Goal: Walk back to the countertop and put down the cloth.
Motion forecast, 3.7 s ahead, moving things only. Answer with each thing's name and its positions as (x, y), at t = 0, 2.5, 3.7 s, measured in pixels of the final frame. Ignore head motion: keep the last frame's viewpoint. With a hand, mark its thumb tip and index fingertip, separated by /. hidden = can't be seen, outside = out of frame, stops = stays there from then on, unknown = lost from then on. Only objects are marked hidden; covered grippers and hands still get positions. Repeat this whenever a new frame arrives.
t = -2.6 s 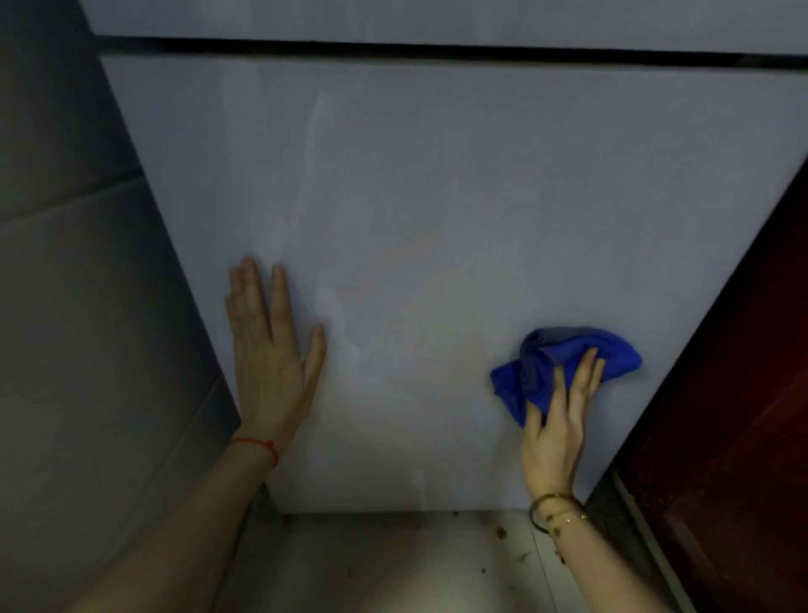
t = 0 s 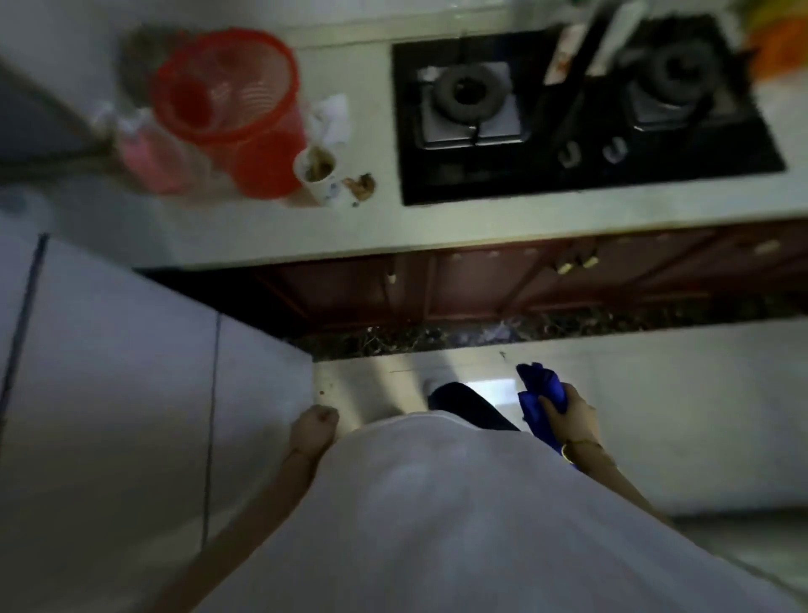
blue cloth: (542, 398) outside outside
left hand: (334, 410)/(337, 418) outside outside
right hand: (543, 402)/(550, 395) outside outside

